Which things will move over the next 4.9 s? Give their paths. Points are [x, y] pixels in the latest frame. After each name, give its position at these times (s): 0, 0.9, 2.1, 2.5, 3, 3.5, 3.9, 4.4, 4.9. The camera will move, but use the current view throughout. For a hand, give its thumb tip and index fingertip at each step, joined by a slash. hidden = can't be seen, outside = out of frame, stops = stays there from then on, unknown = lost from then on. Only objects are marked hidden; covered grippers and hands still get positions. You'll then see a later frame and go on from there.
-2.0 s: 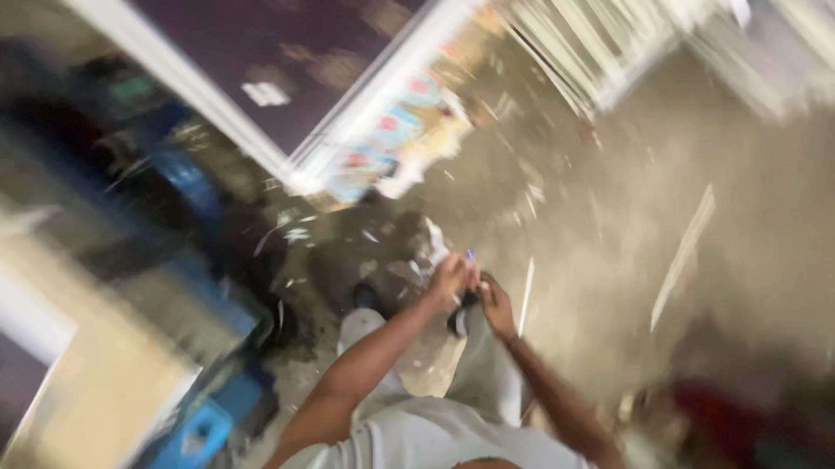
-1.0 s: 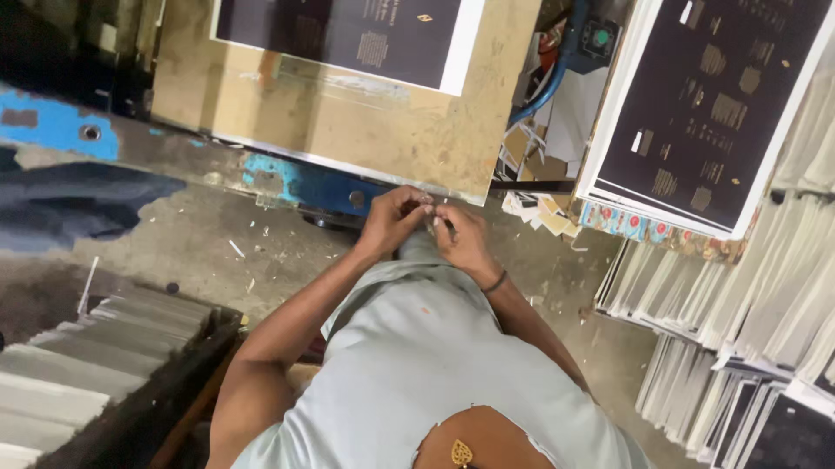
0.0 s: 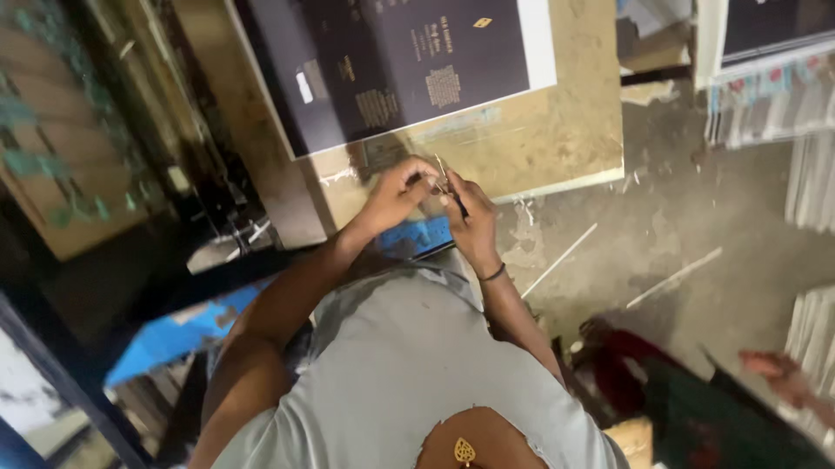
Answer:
small metal divider compass with blue top: [449, 186] [472, 97] [624, 119] outside outside outside [469, 0] stops
left hand: [431, 182]/[434, 176] [408, 100]/[415, 79] [453, 164]/[425, 156] [437, 162]/[410, 159] [431, 150]/[406, 154] [432, 150]/[408, 152] stops
right hand: [446, 199]/[451, 172] [465, 110]/[484, 82] [632, 126]/[614, 108] outside outside [483, 3]/outside [475, 6]/outside stops

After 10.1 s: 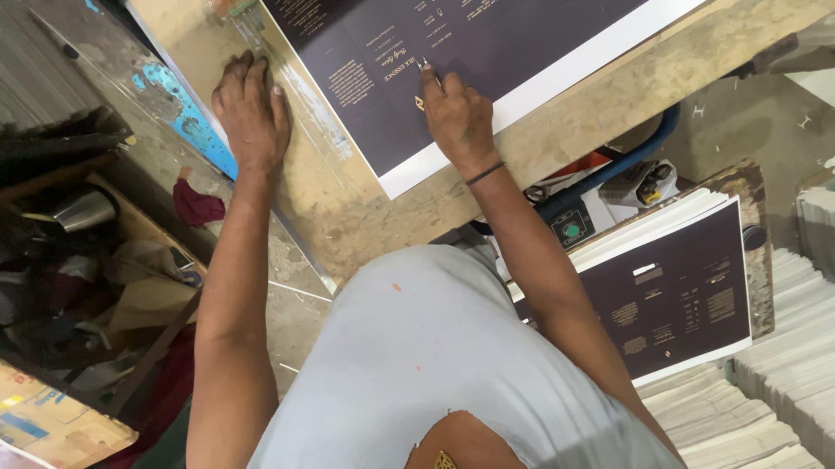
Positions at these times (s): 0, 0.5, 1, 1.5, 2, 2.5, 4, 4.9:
small metal divider compass with blue top: [427, 73] [427, 72] [427, 71] [427, 72] [427, 72] [427, 72] [425, 72] [390, 96]
right hand: [432, 87]/[429, 64] [429, 90]/[428, 66] [429, 89]/[428, 67] [427, 88]/[428, 66] [427, 89]/[428, 67] [427, 87]/[428, 66] [423, 91]/[423, 70] [397, 116]/[392, 89]

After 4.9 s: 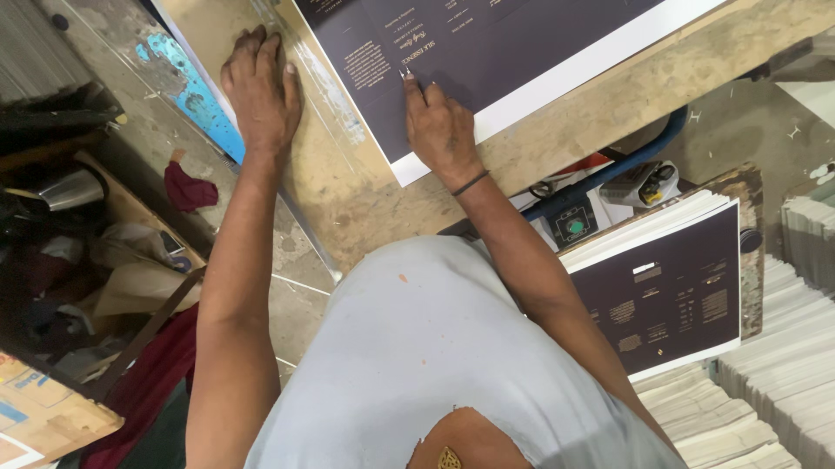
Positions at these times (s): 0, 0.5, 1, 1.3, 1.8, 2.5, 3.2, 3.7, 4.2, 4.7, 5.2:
small metal divider compass with blue top: [407, 81] [407, 80] [406, 80] [407, 81] [407, 80] [408, 83] outside outside stops
left hand: [289, 67]/[273, 35] [288, 66]/[275, 34] [289, 67]/[275, 36] [288, 66]/[274, 34] [289, 65]/[275, 35] [292, 70]/[277, 36] [303, 60]/[289, 28] [303, 59]/[290, 27] [302, 60]/[287, 30] stops
right hand: [413, 102]/[410, 74] [412, 101]/[410, 75] [411, 104]/[410, 75] [411, 105]/[409, 75] [410, 104]/[411, 74] [416, 102]/[415, 81] outside outside stops

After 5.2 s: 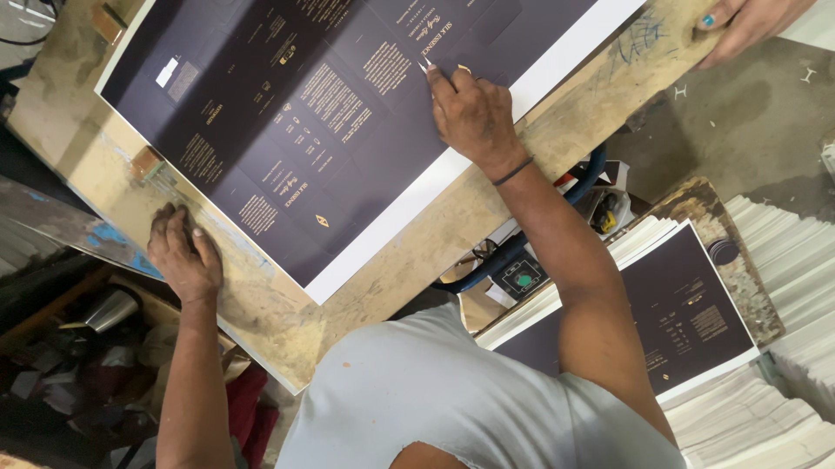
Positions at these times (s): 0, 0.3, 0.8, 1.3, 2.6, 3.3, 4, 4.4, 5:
small metal divider compass with blue top: [429, 70] [428, 70] [429, 70] [437, 62] [467, 34] [466, 34] [467, 31] [415, 71] [455, 119]
right hand: [440, 94]/[434, 67] [437, 93]/[432, 68] [438, 93]/[434, 68] [448, 86]/[443, 60] [478, 56]/[471, 34] [479, 55]/[471, 33] [482, 54]/[471, 34] [429, 100]/[432, 108] [567, 23]/[577, 12]

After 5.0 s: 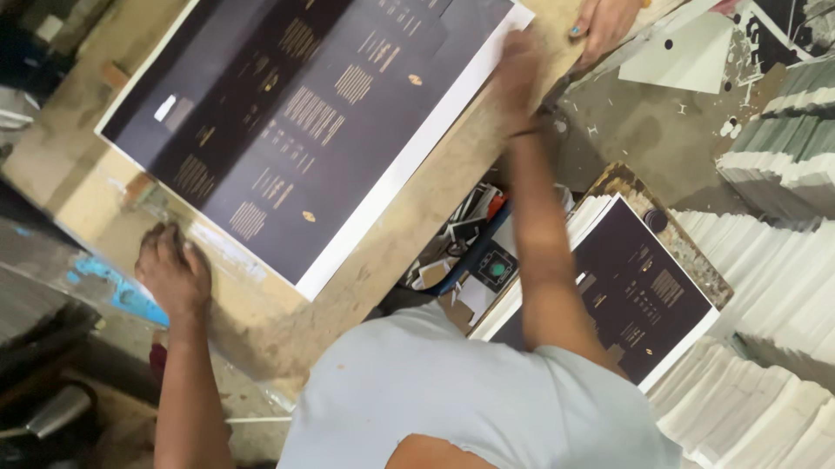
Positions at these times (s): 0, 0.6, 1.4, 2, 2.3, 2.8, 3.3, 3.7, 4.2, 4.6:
small metal divider compass with blue top: [415, 109] [455, 142] [465, 136] [261, 371] [209, 396] [193, 342] [161, 305] [194, 258] [273, 228] [272, 218]
left hand: [192, 245]/[175, 229] [184, 242]/[160, 223] [189, 245]/[165, 226] [221, 360]/[226, 343] [204, 389]/[211, 381] [190, 324]/[198, 319] [170, 292]/[185, 291] [169, 229]/[189, 220] [249, 211]/[270, 209] [250, 209]/[276, 203]
right hand: [486, 40]/[492, 33] [460, 146]/[453, 123] [472, 142]/[473, 117] [267, 361]/[268, 352] [216, 402]/[218, 388] [201, 342]/[203, 334] [154, 317]/[180, 303] [188, 264]/[214, 259] [264, 228]/[285, 229] [265, 220]/[281, 219]

